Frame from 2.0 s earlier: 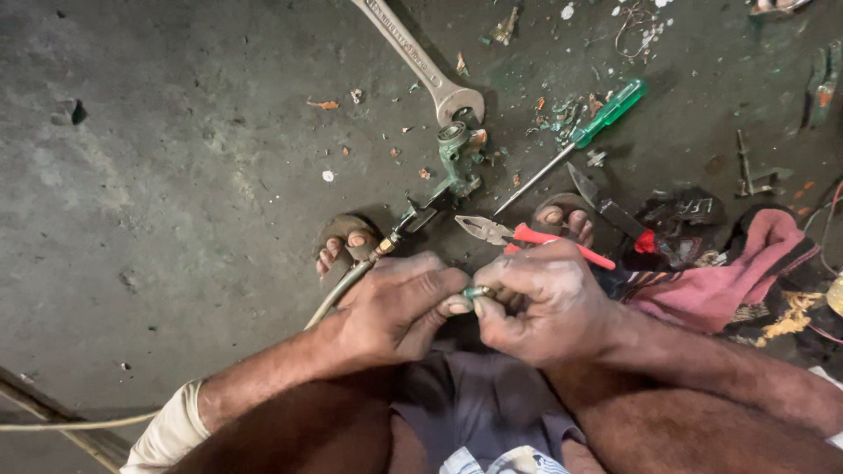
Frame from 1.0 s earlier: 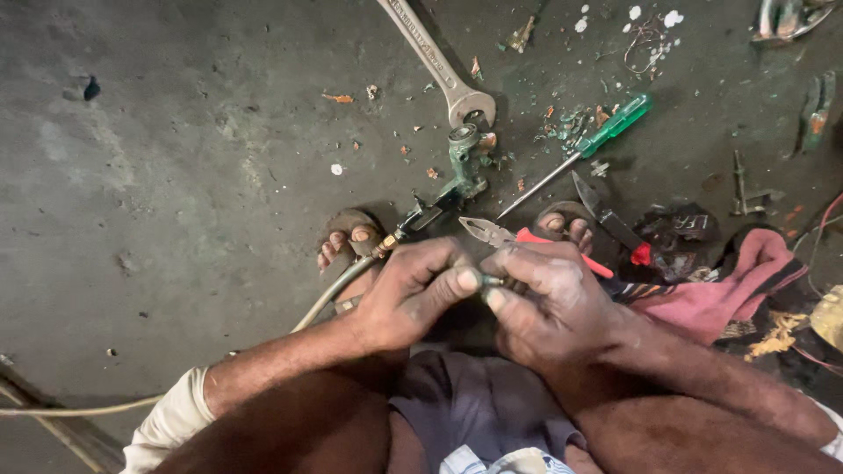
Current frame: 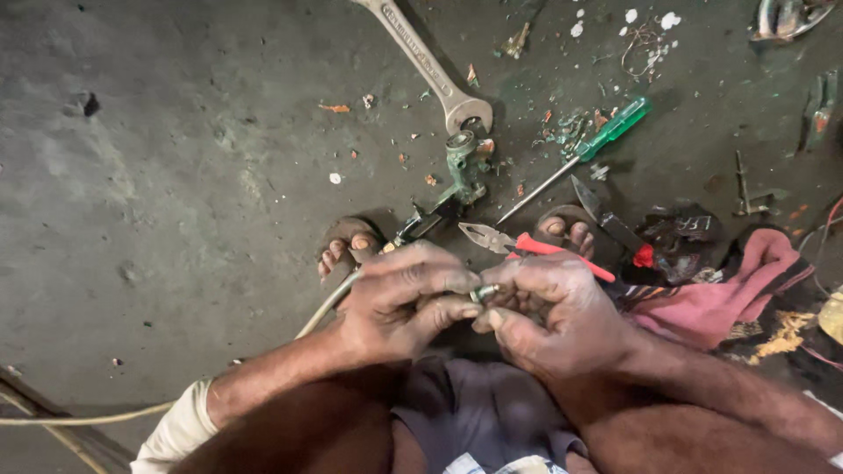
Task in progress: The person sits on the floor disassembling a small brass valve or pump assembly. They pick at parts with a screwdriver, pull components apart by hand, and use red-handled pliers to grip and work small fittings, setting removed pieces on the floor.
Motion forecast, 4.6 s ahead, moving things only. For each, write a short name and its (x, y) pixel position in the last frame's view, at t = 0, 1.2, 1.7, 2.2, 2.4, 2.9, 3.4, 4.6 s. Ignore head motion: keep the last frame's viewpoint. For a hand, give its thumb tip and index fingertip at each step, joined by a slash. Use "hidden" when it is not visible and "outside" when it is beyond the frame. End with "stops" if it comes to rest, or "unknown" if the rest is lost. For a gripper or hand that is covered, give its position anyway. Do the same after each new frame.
small green-painted brass nozzle: (483, 292) (484, 281) (478, 270) (483, 267) (482, 259) (482, 264) (487, 266) (479, 269)
left hand: (469, 308)/(468, 286) (468, 295)/(473, 272) (462, 281)/(469, 262) (476, 275)/(481, 258) (464, 265)/(481, 257) (475, 279)/(473, 253) (474, 278)/(479, 257) (467, 271)/(489, 275)
right hand: (500, 319)/(478, 296) (497, 297)/(485, 288) (501, 286)/(491, 250) (492, 270)/(491, 256) (502, 270)/(506, 261) (505, 276)/(488, 246) (499, 272)/(491, 260) (487, 277)/(483, 253)

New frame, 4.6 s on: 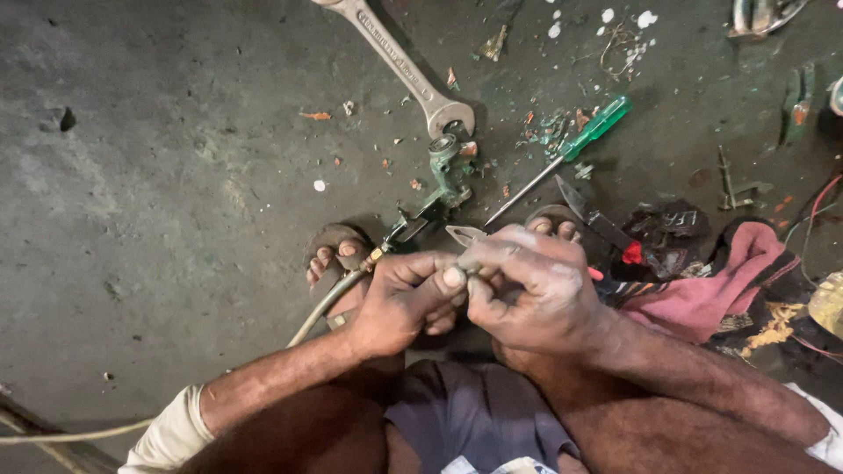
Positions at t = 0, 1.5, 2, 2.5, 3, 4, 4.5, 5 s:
small green-painted brass nozzle: (465, 273) (472, 278) (464, 273) (469, 278) (462, 278) (479, 288) (510, 242) (500, 251)
left hand: (453, 275)/(476, 277) (469, 297)/(466, 276) (443, 272)/(461, 293) (463, 292)/(459, 281) (450, 279)/(459, 288) (466, 291)/(473, 276) (427, 227)/(468, 233) (403, 222)/(472, 172)
right hand: (472, 280)/(466, 257) (482, 284)/(473, 271) (487, 292)/(470, 270) (476, 290)/(467, 273) (482, 277)/(476, 265) (496, 287)/(492, 267) (519, 247)/(517, 234) (507, 257)/(515, 237)

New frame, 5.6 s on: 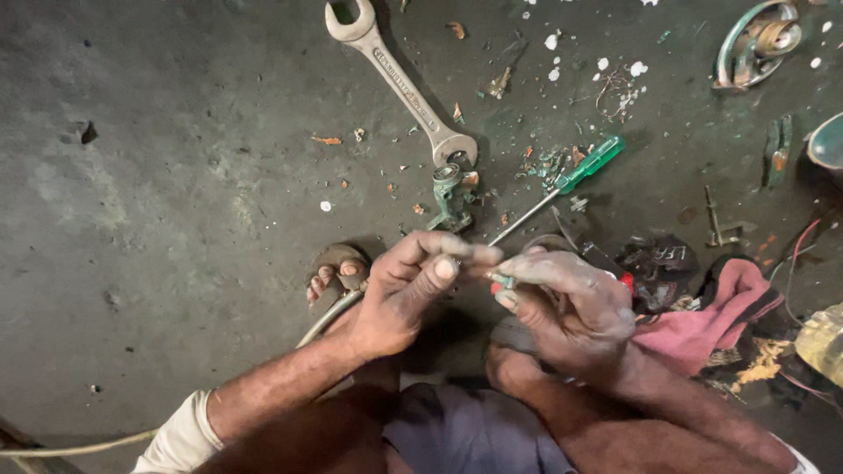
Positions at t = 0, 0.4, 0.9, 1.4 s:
small green-painted brass nozzle: (502, 279) (482, 293) stops
left hand: (448, 272)/(468, 254) (468, 304)/(481, 278) (476, 306)/(477, 278) (475, 301)/(472, 280)
right hand: (501, 290)/(515, 271) (489, 305)/(502, 283) (499, 299)/(500, 284) (495, 297)/(494, 281)

